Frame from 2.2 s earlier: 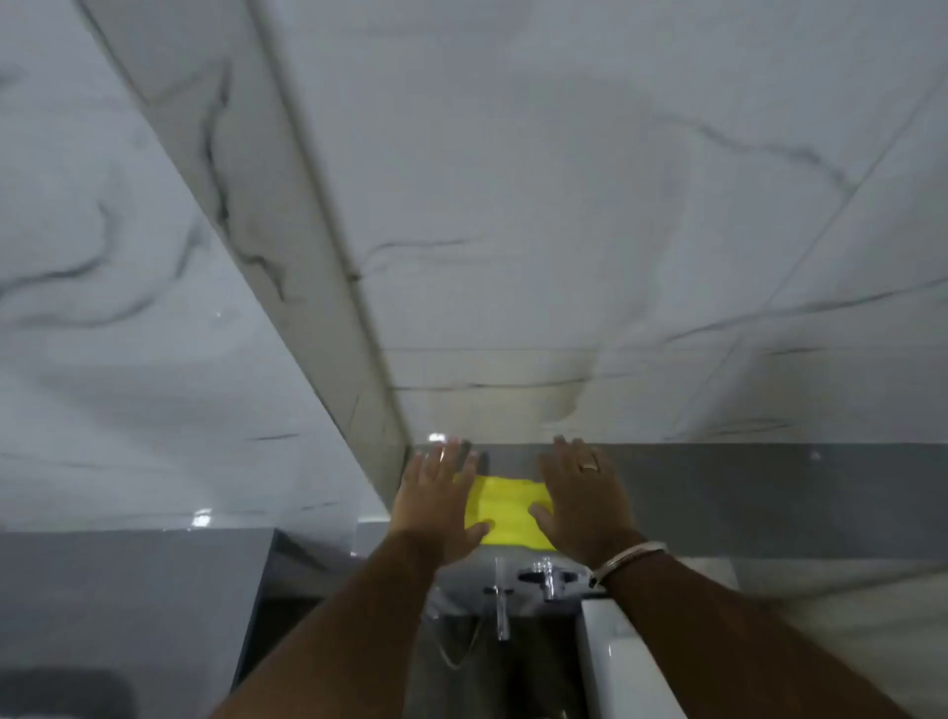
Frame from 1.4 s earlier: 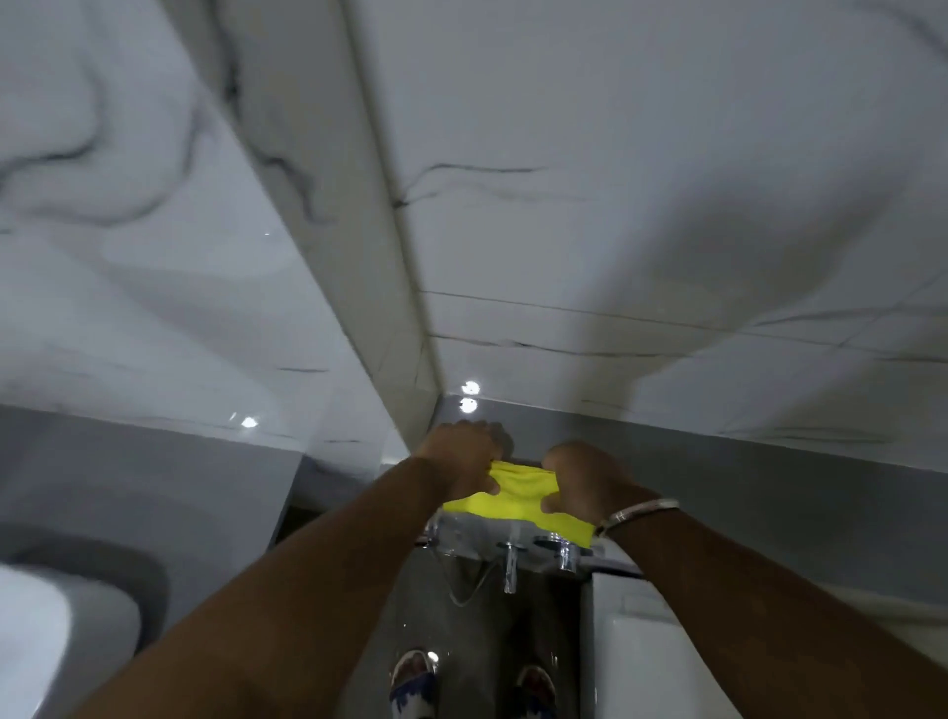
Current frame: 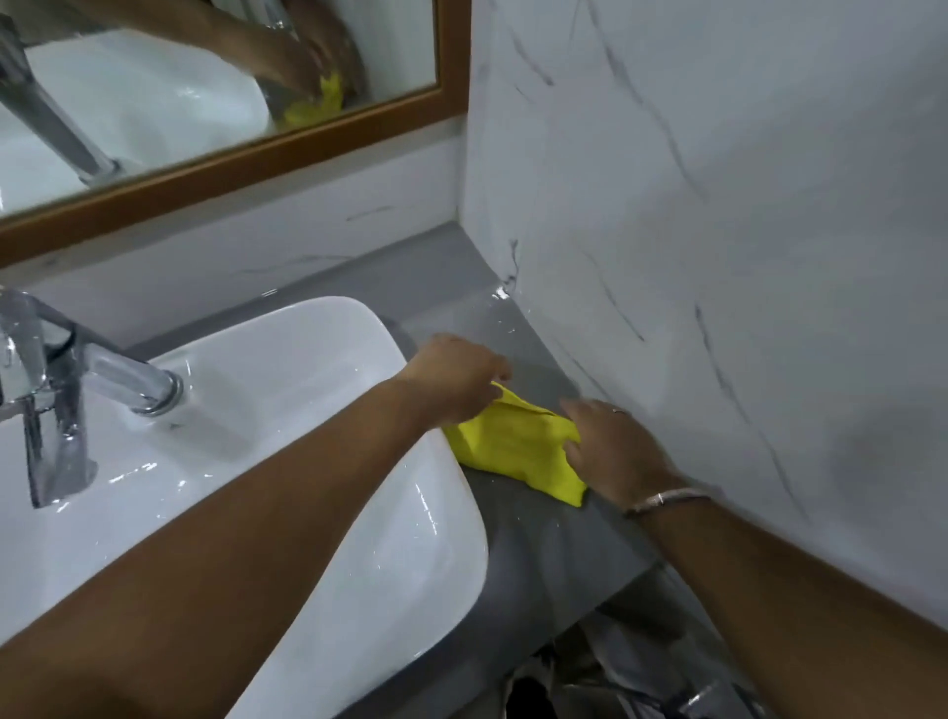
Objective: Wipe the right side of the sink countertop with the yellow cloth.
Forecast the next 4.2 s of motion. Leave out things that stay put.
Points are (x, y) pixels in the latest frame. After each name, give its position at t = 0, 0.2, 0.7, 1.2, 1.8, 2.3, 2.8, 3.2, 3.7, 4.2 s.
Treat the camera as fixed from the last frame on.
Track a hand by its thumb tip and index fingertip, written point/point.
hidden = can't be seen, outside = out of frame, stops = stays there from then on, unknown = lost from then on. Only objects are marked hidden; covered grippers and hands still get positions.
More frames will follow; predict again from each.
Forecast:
yellow cloth: (518, 442) (493, 425) (511, 346) (516, 367) (516, 381) (537, 400) (525, 399) (499, 403) (491, 389) (531, 519)
left hand: (497, 388)/(505, 374) (477, 427)/(462, 351) (468, 450)/(429, 350) (468, 448)/(434, 349) (469, 452)/(440, 357) (469, 449)/(442, 358) (468, 452)/(453, 358) (464, 462)/(474, 357) stops
right hand: (572, 448)/(567, 415) (528, 457)/(513, 415) (493, 351)/(496, 321) (505, 390)/(494, 359) (503, 388)/(494, 352) (513, 414)/(506, 374) (500, 415)/(498, 371) (483, 434)/(469, 392) (453, 430)/(433, 398) (485, 564)/(461, 506)

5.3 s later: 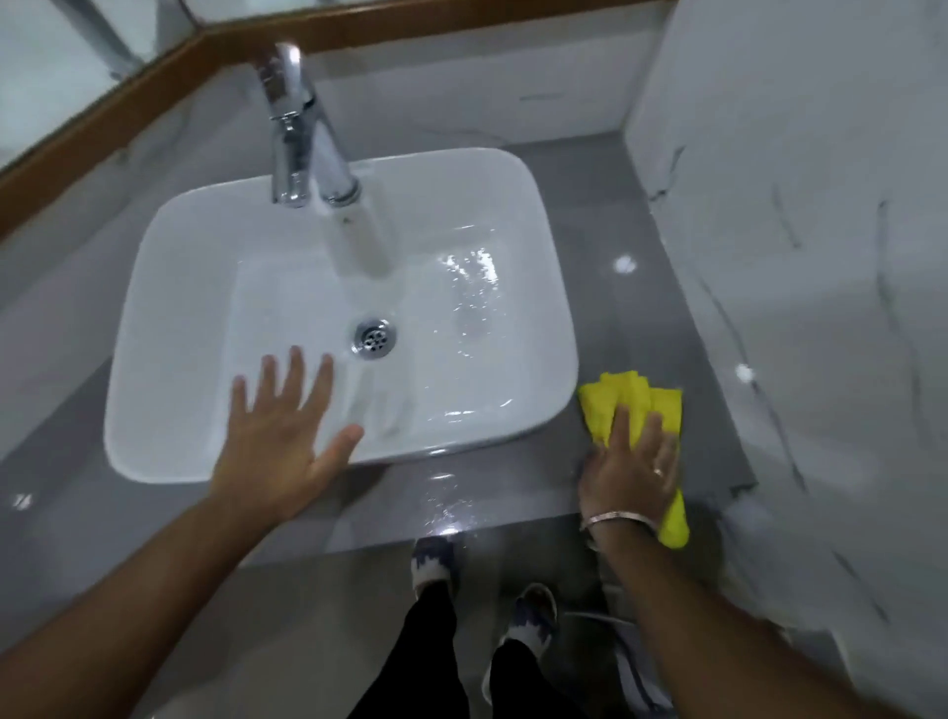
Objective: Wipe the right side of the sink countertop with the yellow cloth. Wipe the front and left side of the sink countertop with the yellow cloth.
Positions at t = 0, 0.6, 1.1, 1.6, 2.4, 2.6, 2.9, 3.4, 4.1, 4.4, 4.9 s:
yellow cloth: (634, 433) (436, 492) (421, 490) (576, 474) (493, 477) (374, 492) (267, 548) (267, 548) (114, 525) (128, 477) (112, 434)
left hand: (355, 422)/(324, 366) (356, 423)/(326, 355) (230, 440)/(220, 362) (228, 438)/(218, 358) (225, 432)/(215, 360) (222, 429)/(217, 361) (223, 425)/(218, 363) (251, 530)/(229, 469) (159, 560)/(175, 524) (154, 484)/(160, 449) (162, 438)/(149, 417)
right hand: (578, 460)/(602, 422) (409, 538)/(420, 485) (401, 505)/(417, 456) (526, 506)/(546, 463) (456, 496)/(487, 464) (325, 510)/(362, 472) (264, 486)/(289, 453) (323, 409)/(357, 347) (179, 438)/(217, 390) (181, 433)/(222, 393) (194, 435)/(234, 404)

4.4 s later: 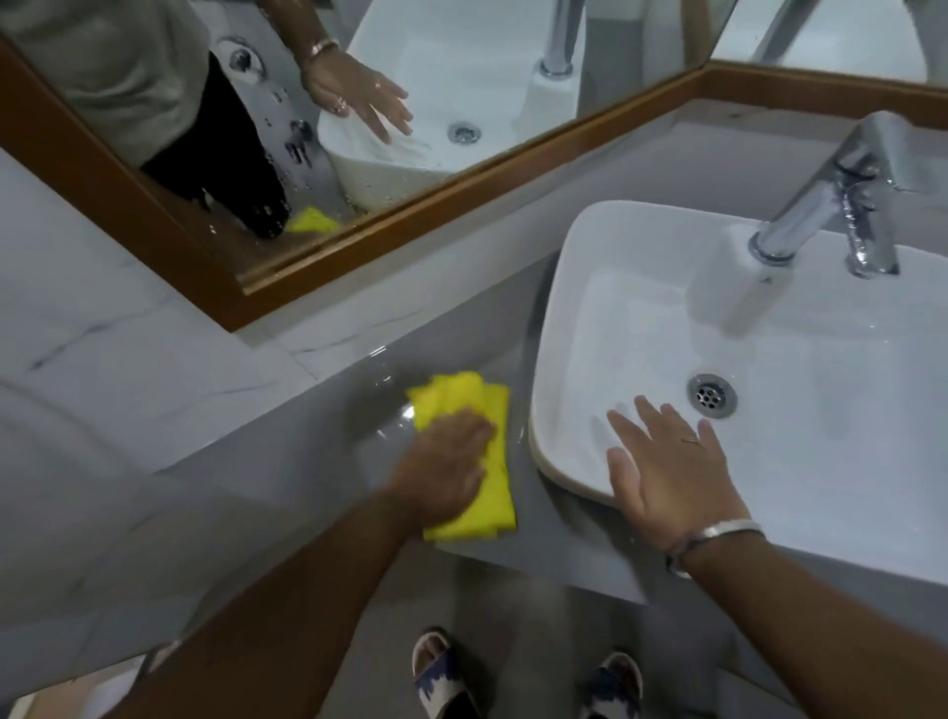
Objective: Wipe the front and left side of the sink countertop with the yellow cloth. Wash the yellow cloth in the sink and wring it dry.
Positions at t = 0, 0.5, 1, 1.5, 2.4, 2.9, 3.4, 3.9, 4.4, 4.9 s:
yellow cloth: (464, 448) (448, 398) (443, 411) (476, 377) (463, 488) (472, 491) (461, 528) (915, 480) (929, 418) (834, 410)
left hand: (471, 460)/(467, 424) (482, 417)/(456, 387) (452, 448)/(440, 401) (496, 404)/(497, 360) (535, 524)/(514, 482) (426, 529)/(478, 470) (460, 496)/(457, 477) (812, 521)/(806, 367) (806, 396)/(798, 385) (851, 446)/(824, 437)
right hand: (619, 449)/(613, 411) (622, 454)/(617, 425) (557, 428)/(569, 384) (545, 428)/(552, 399) (553, 426)/(559, 394) (459, 567)/(532, 527) (473, 536)/(464, 538) (904, 441)/(862, 499) (896, 455)/(858, 453) (818, 387)/(818, 378)

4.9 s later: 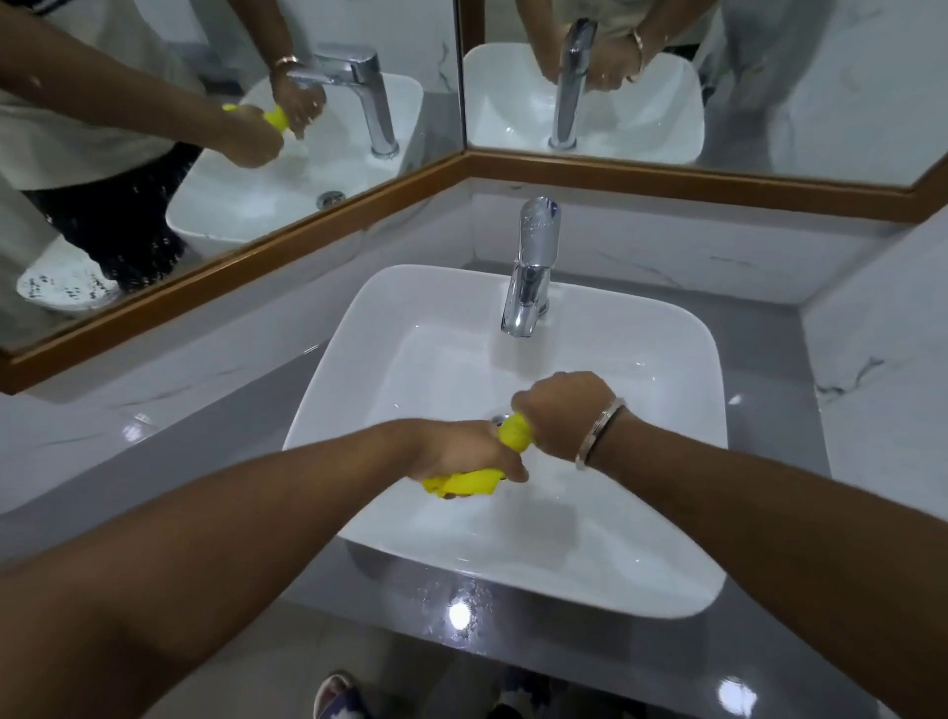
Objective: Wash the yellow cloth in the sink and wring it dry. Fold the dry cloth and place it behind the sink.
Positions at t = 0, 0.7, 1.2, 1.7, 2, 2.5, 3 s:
yellow cloth: (498, 449) (520, 457) (516, 460) (522, 480) (598, 643) outside outside
left hand: (526, 481)/(492, 474) (496, 471)/(491, 452) (509, 423)/(498, 460) (490, 474)/(500, 433) (561, 598)/(541, 526) outside outside
right hand: (534, 427)/(534, 419) (538, 486)/(540, 445) (531, 412)/(534, 451) (587, 464)/(581, 469) (648, 693)/(688, 669) outside outside

